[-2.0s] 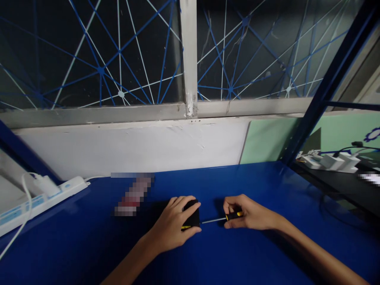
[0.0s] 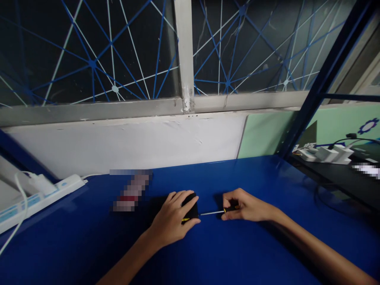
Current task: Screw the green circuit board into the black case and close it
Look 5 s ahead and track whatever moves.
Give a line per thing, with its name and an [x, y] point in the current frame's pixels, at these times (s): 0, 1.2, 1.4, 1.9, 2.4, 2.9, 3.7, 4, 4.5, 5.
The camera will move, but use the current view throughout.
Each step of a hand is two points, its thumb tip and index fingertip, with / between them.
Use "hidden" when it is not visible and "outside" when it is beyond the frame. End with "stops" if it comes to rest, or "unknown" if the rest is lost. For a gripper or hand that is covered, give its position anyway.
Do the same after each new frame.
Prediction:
black and yellow screwdriver: [223, 211] [224, 202] [224, 202] [224, 202] [224, 201] [224, 203] [223, 202] [223, 197] stops
left hand: [197, 219]/[201, 199] [202, 230]/[204, 197] [202, 230]/[204, 198] [201, 230]/[204, 197] [206, 228]/[201, 197] [206, 233]/[203, 200] [206, 234]/[203, 200] [206, 227]/[202, 195] [207, 228]/[202, 195] [206, 221]/[201, 196]
right hand: [223, 221]/[231, 213] [220, 201]/[233, 209] [220, 201]/[232, 209] [219, 202]/[228, 208] [220, 199]/[229, 210] [221, 207]/[233, 209] [223, 209]/[230, 205] [222, 204]/[226, 201] [222, 196]/[226, 193] [224, 199]/[229, 196]

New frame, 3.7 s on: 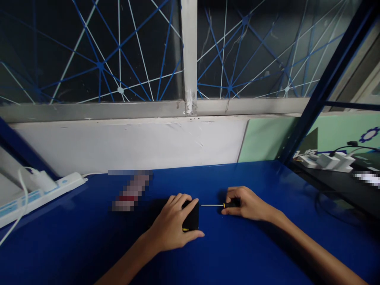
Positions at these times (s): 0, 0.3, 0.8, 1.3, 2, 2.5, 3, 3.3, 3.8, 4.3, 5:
black case with yellow edge: [181, 215] [181, 210] [182, 208] stops
black and yellow screwdriver: [223, 205] [223, 200] [221, 196] [222, 198] stops
left hand: [204, 236]/[202, 202] [205, 229]/[202, 198] [206, 230]/[201, 197] [205, 223]/[200, 198] [203, 221]/[201, 198] stops
right hand: [223, 212]/[229, 208] [221, 207]/[226, 205] [222, 199]/[225, 196] [223, 202]/[229, 200] [223, 204]/[228, 202] [224, 197]/[224, 198] [223, 202]/[227, 198] [222, 198]/[223, 197] [222, 203]/[224, 199] [222, 204]/[226, 201] [222, 204]/[223, 198]

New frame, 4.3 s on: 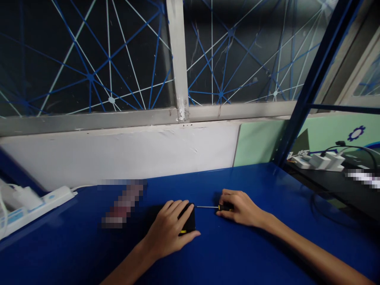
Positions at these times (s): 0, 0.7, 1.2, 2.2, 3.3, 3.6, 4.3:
black and yellow screwdriver: [218, 207] [218, 208] [218, 207] [219, 207] [227, 194] [224, 217] [221, 221]
left hand: [198, 232]/[197, 207] [198, 232]/[196, 208] [197, 232]/[196, 207] [198, 232]/[198, 208] [200, 237]/[205, 207] [198, 229]/[200, 206] [198, 229]/[201, 208]
right hand: [218, 213]/[222, 209] [218, 214]/[219, 206] [218, 207]/[219, 207] [219, 208]/[221, 210] [226, 195]/[230, 199] [224, 217]/[232, 224] [221, 221]/[231, 227]

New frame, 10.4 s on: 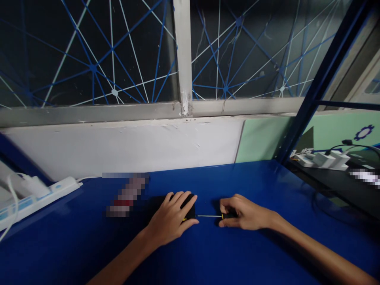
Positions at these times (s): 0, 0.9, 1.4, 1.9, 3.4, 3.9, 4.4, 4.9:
black and yellow screwdriver: [221, 216] [220, 211] [220, 211] [220, 210] [220, 211] [220, 211] [221, 208] [230, 190]
left hand: [197, 221]/[199, 198] [197, 220]/[199, 198] [197, 220]/[199, 197] [196, 220]/[199, 197] [195, 220]/[198, 197] [196, 219]/[198, 197] [197, 213]/[200, 208] [198, 212]/[206, 207]
right hand: [221, 227]/[229, 219] [220, 220]/[225, 211] [220, 221]/[227, 214] [221, 213]/[220, 211] [224, 217]/[223, 209] [224, 216]/[227, 210] [224, 213]/[227, 207] [233, 194]/[240, 191]

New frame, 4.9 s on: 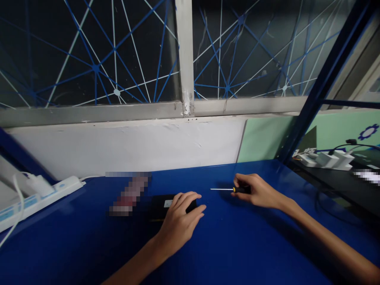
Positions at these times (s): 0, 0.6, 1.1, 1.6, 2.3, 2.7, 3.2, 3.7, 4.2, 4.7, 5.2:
black case with yellow edge: [174, 207] [178, 207] [189, 207] [175, 210] [179, 213] [177, 213] [178, 209] [178, 211] [178, 216] [177, 219] [176, 218]
black and yellow screwdriver: [232, 190] [232, 190] [232, 191] [231, 192] [231, 192] [227, 192] [225, 202] [224, 203] [223, 203] [222, 206] [221, 206]
left hand: [199, 211]/[208, 207] [190, 219]/[194, 200] [196, 216]/[202, 197] [188, 207]/[181, 190] [159, 217]/[192, 199] [162, 221]/[185, 195] [180, 221]/[180, 195] [182, 223]/[181, 198] [195, 233]/[194, 203] [197, 239]/[196, 207] [197, 238]/[196, 208]
right hand: [235, 194]/[242, 191] [235, 194]/[241, 191] [235, 194]/[240, 192] [234, 195]/[239, 194] [234, 196]/[238, 194] [228, 195]/[233, 198] [227, 205]/[230, 210] [226, 205]/[230, 211] [221, 201]/[232, 211] [221, 204]/[231, 212] [221, 212]/[227, 205]

